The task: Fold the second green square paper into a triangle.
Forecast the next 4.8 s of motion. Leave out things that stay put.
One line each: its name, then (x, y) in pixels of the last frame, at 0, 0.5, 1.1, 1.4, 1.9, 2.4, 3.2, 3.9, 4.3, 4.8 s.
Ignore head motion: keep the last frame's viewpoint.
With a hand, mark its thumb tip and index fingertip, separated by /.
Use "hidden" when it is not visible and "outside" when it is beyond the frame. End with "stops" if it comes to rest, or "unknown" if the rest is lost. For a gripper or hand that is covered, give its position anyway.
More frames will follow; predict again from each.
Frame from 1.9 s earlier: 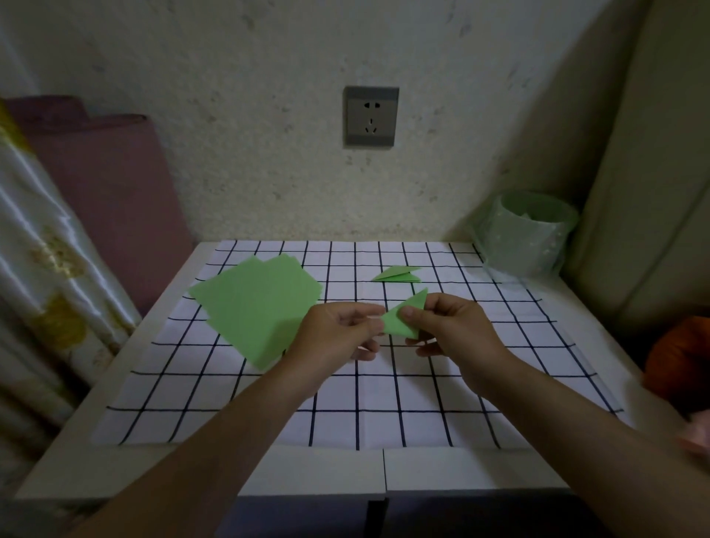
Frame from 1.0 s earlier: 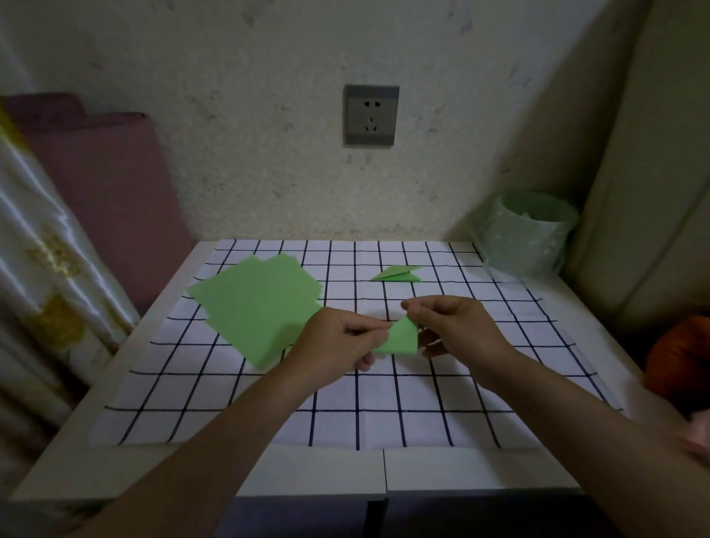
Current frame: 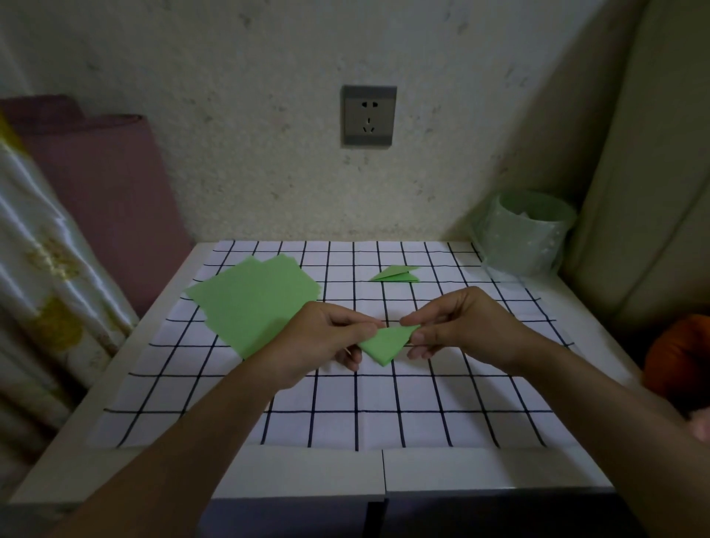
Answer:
small folded green paper triangle: (386, 343) (388, 344) (389, 372) (386, 374) (390, 376) (391, 376) (390, 376) (388, 373) (387, 372) (385, 377)
left hand: (372, 330)/(382, 327) (375, 330)/(382, 325) (378, 360)/(370, 370) (379, 363)/(379, 362) (377, 366)/(384, 371) (368, 386)/(377, 387) (377, 416)/(381, 405) (382, 418)/(379, 415) (380, 413)/(389, 397) (347, 408)/(365, 393)
right hand: (417, 339)/(403, 324) (407, 331)/(401, 332) (392, 344)/(392, 346) (388, 345)/(388, 347) (386, 342)/(389, 333) (404, 369)/(395, 376) (409, 372)/(389, 363) (419, 391)/(397, 389) (413, 397)/(402, 402) (408, 389)/(405, 396)

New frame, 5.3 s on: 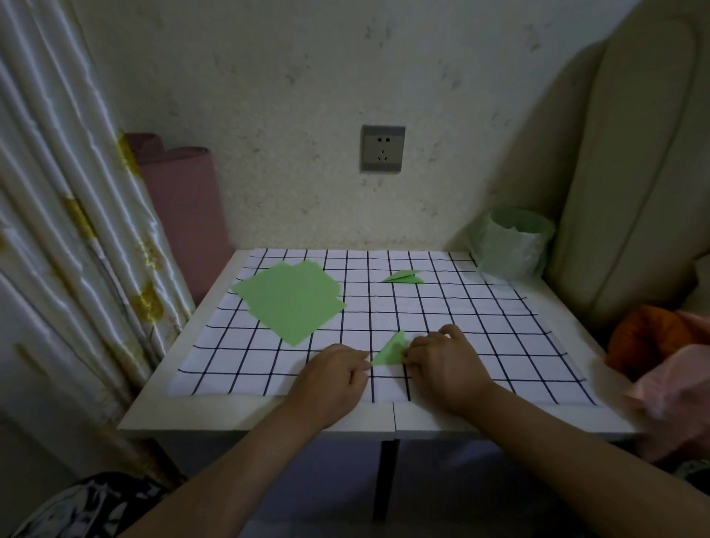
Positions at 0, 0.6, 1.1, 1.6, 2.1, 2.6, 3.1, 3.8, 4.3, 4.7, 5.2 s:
small folded green paper triangle: (393, 351) (398, 345) (393, 351) (399, 344) (389, 342) (388, 330) (389, 311) (391, 347) (404, 344) stops
left hand: (358, 367)/(370, 365) (383, 373)/(392, 364) (361, 373)/(372, 365) (395, 361)/(397, 359) (385, 344)/(392, 340) (375, 314)/(379, 318) (375, 312)/(375, 313) (386, 339)/(389, 343) (384, 349)/(405, 330) (394, 345)/(403, 335) (398, 351)/(401, 335)
right hand: (411, 358)/(409, 367) (411, 369)/(404, 367) (411, 369)/(404, 369) (403, 355)/(405, 366) (397, 334)/(400, 342) (405, 316)/(407, 321) (398, 309)/(400, 322) (401, 337)/(402, 341) (425, 337)/(420, 342) (420, 352)/(411, 342) (421, 351)/(414, 350)

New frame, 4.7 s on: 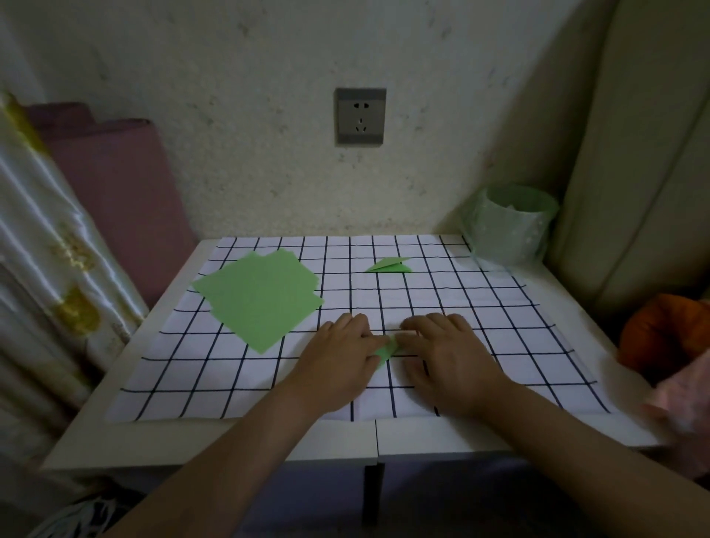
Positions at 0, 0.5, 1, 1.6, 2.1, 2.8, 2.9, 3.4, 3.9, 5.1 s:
small folded green paper triangle: (387, 349) (386, 350) (387, 350) (382, 349) (375, 354) (373, 338) (375, 327) (370, 310) (376, 292) (387, 265)
left hand: (378, 350)/(388, 336) (381, 358)/(386, 335) (380, 357)/(385, 337) (378, 368)/(383, 367) (364, 386)/(369, 385) (378, 350)/(375, 329) (376, 333)/(377, 320) (366, 289)/(369, 297) (356, 298)/(359, 308) (372, 267)/(380, 264)
right hand: (408, 357)/(398, 344) (409, 356)/(401, 352) (418, 346)/(413, 345) (404, 360)/(389, 358) (399, 355)/(389, 360) (390, 339)/(381, 313) (386, 332)/(380, 319) (388, 314)/(387, 316) (393, 300)/(394, 298) (397, 265)/(396, 263)

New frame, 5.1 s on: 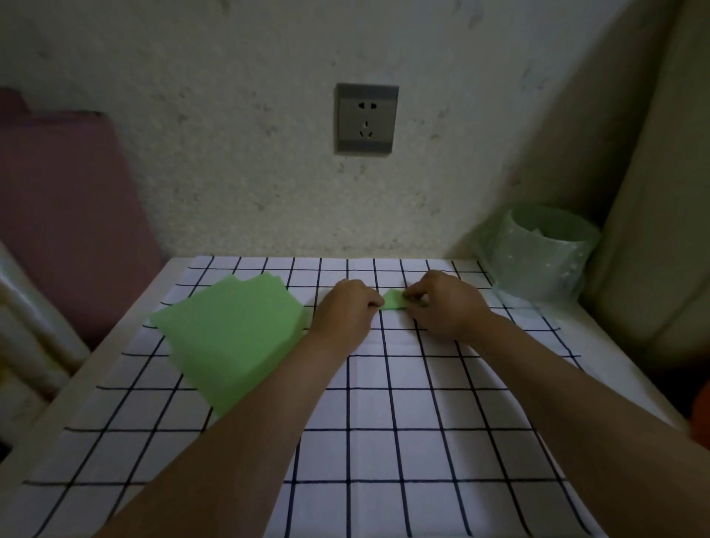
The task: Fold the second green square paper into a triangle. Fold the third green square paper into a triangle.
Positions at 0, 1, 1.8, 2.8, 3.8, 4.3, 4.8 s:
green square paper sheet: (235, 346) (235, 346) (236, 366) (225, 380) (335, 387) (416, 393) (401, 389)
left hand: (375, 301)/(384, 296) (332, 298)/(340, 285) (230, 370)/(242, 354) (217, 391)/(227, 353) (353, 471)/(344, 376) (411, 425)/(408, 418) (381, 397)/(358, 412)
right hand: (405, 299)/(403, 295) (375, 297)/(363, 280) (259, 377)/(252, 345) (239, 399)/(245, 344) (379, 378)/(361, 365) (436, 430)/(414, 377) (426, 389)/(438, 405)

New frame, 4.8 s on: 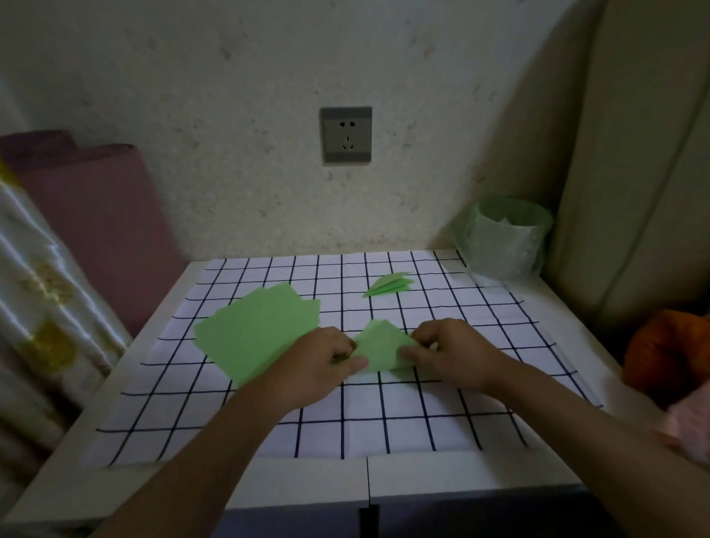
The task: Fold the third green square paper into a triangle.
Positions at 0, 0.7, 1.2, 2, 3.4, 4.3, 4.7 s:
green square paper sheet: (382, 349) (380, 347) (386, 360) (422, 452) (350, 343) (370, 341) (373, 344)
left hand: (366, 357)/(349, 371) (381, 341)/(354, 317) (377, 347)/(357, 328) (389, 392)/(377, 343) (328, 350)/(348, 322) (359, 326)/(365, 312) (361, 321)/(361, 303)
right hand: (402, 349)/(413, 362) (395, 338)/(396, 313) (391, 346)/(400, 339) (391, 389)/(398, 347) (373, 341)/(373, 346) (386, 325)/(386, 328) (389, 324)/(378, 319)

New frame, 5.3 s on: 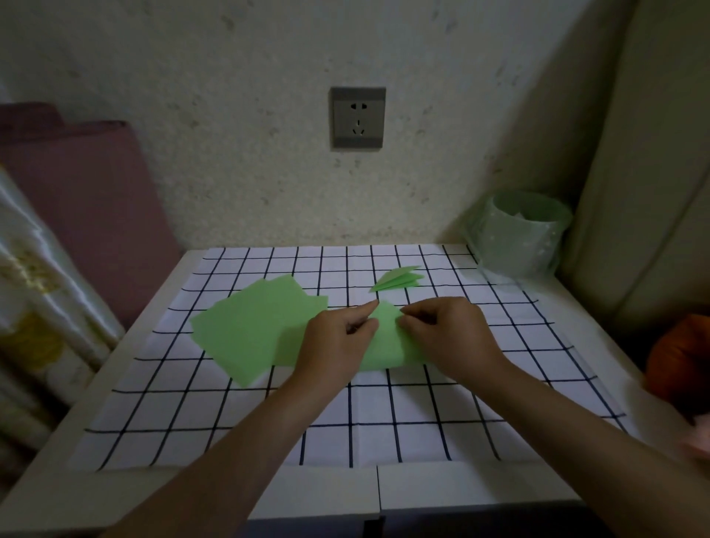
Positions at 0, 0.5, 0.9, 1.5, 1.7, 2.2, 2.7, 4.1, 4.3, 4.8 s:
green square paper sheet: (387, 344) (392, 346) (396, 365) (399, 366) (400, 370) (396, 366) (387, 368) (396, 365) (397, 367) (406, 374)
left hand: (374, 318)/(375, 295) (380, 319)/(382, 297) (383, 338)/(384, 323) (387, 363)/(399, 359) (391, 370)/(395, 368) (397, 417)/(395, 400) (409, 432)/(400, 399) (411, 428)/(408, 367) (423, 432)/(410, 372) (419, 427)/(409, 371)
right hand: (404, 315)/(397, 310) (409, 314)/(402, 315) (406, 341)/(406, 348) (397, 336)/(409, 344) (401, 347)/(402, 353) (398, 342)/(392, 346) (409, 362)/(407, 359) (409, 421)/(401, 404) (419, 419)/(405, 383) (475, 409)/(484, 401)

